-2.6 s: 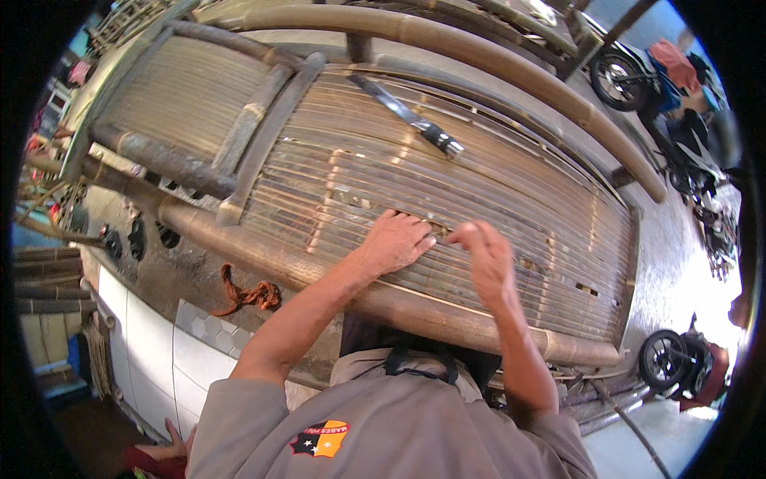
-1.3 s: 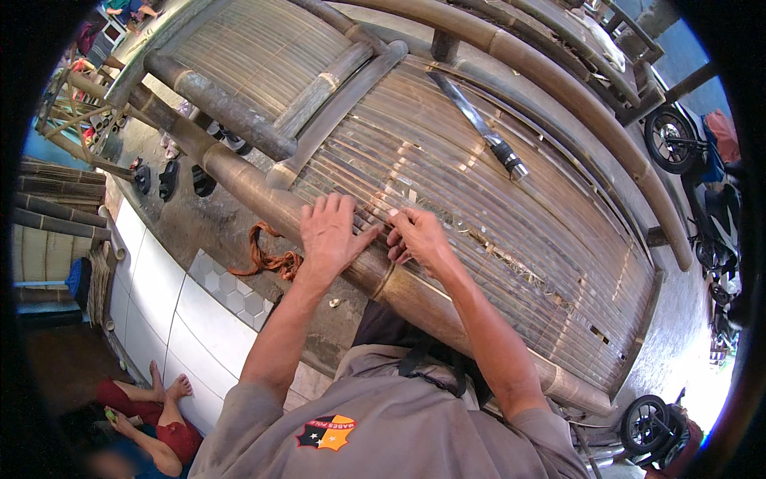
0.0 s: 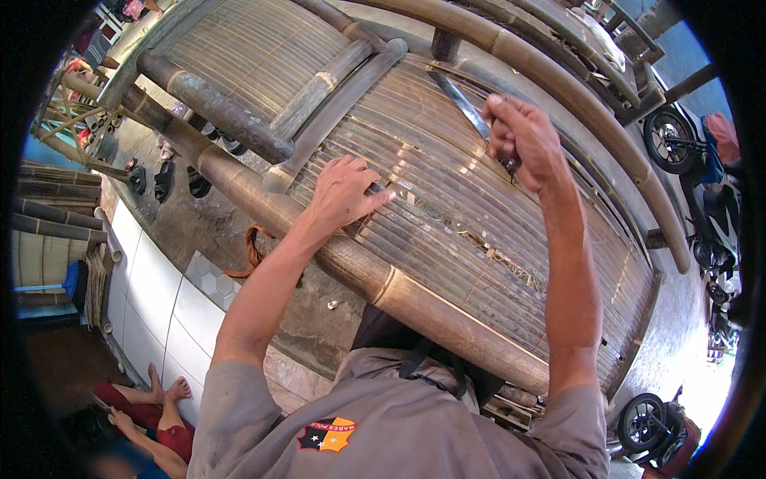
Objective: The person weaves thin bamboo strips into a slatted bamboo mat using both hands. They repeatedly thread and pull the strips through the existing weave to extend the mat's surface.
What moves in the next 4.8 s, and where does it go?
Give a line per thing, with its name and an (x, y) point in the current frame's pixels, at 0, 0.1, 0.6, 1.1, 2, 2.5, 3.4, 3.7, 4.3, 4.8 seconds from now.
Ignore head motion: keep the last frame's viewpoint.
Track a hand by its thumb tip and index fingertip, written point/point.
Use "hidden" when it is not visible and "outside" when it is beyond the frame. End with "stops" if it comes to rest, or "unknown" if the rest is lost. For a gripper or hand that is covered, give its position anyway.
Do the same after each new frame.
thin binding strip: (436, 148) (437, 136) (385, 184) (377, 181) (387, 188) (386, 188) (386, 192) (389, 190) (412, 199) (390, 192)
left hand: (386, 195)/(375, 178) (387, 189)/(374, 179) (377, 162)/(368, 176) (359, 157)/(368, 169) (397, 179)/(372, 200) (404, 181)/(376, 202) (400, 179)/(380, 190) (382, 193)/(375, 187) (389, 189)/(375, 190) (387, 184)/(385, 184)
right hand: (492, 98)/(483, 119) (488, 77)/(483, 96) (394, 202)/(396, 212) (376, 189)/(370, 195) (378, 184)/(374, 188) (382, 185)/(371, 185) (383, 199)/(370, 207) (396, 204)/(411, 209) (442, 224)/(447, 222) (393, 192)/(391, 205)

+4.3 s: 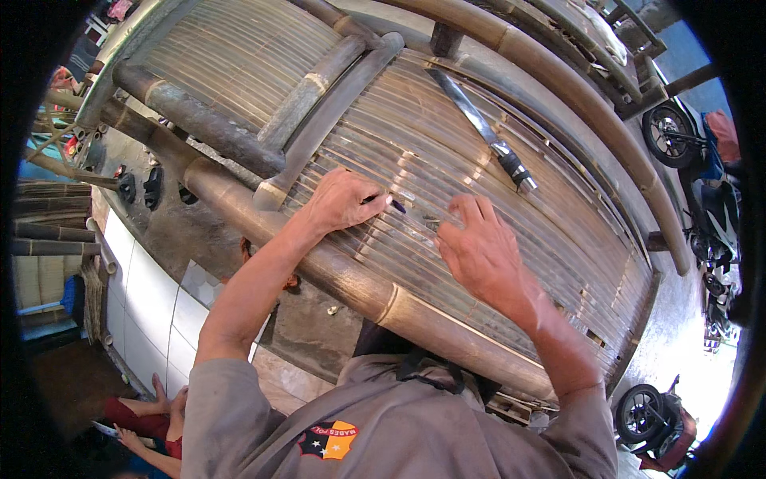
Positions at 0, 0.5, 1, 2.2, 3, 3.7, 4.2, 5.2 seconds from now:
thin binding strip: (413, 212) (389, 201) (384, 208) (397, 200) (392, 196) hidden hidden hidden
long bamboo slat: (481, 263) (481, 263) (481, 263) hidden (486, 270) (508, 273) (510, 275) (550, 307)
left hand: (389, 200)/(373, 199) (386, 194)/(383, 192) (371, 205)/(382, 198) (380, 204)/(377, 201) (364, 179)/(366, 171) (374, 189)/(362, 172) (405, 196)/(402, 182) (501, 277)/(496, 260)
right hand: (446, 241)/(451, 239) (393, 203)/(391, 215) (386, 209)/(383, 221) (415, 182)/(423, 208) (429, 229)/(434, 225) (459, 245)/(463, 230) (510, 322)/(509, 313) (606, 341)/(602, 344)

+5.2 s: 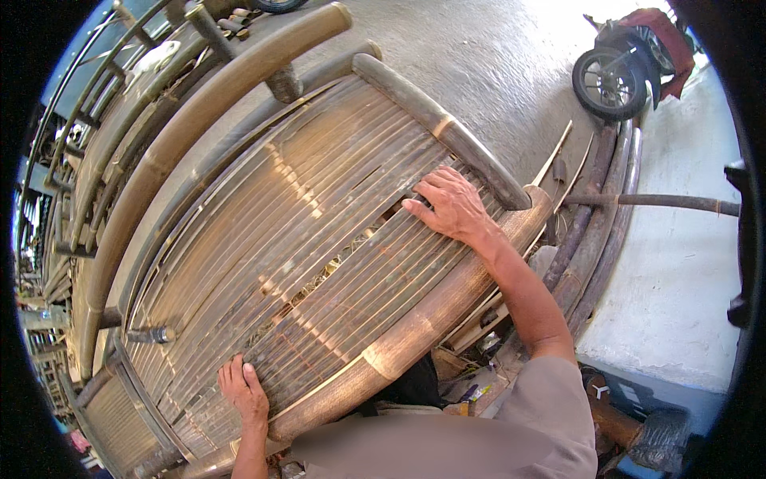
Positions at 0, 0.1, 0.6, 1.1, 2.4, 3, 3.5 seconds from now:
long bamboo slat: (314, 296) (319, 289) (334, 280) (317, 288) (286, 324) (290, 312) (290, 305)
thin binding strip: hidden hidden hidden hidden hidden (390, 244) (400, 260)
left hand: (247, 365)/(240, 356) (244, 365)/(240, 359) (240, 369)/(236, 361) (241, 366)/(235, 358) (337, 291)/(331, 277) (372, 235)/(366, 239) (375, 233)/(366, 240)
right hand: (406, 201)/(422, 195) (406, 200)/(420, 196) (409, 202)/(419, 205) (411, 202)/(423, 197) (392, 247)/(395, 239) (415, 260)/(427, 259) (428, 289)/(444, 289)

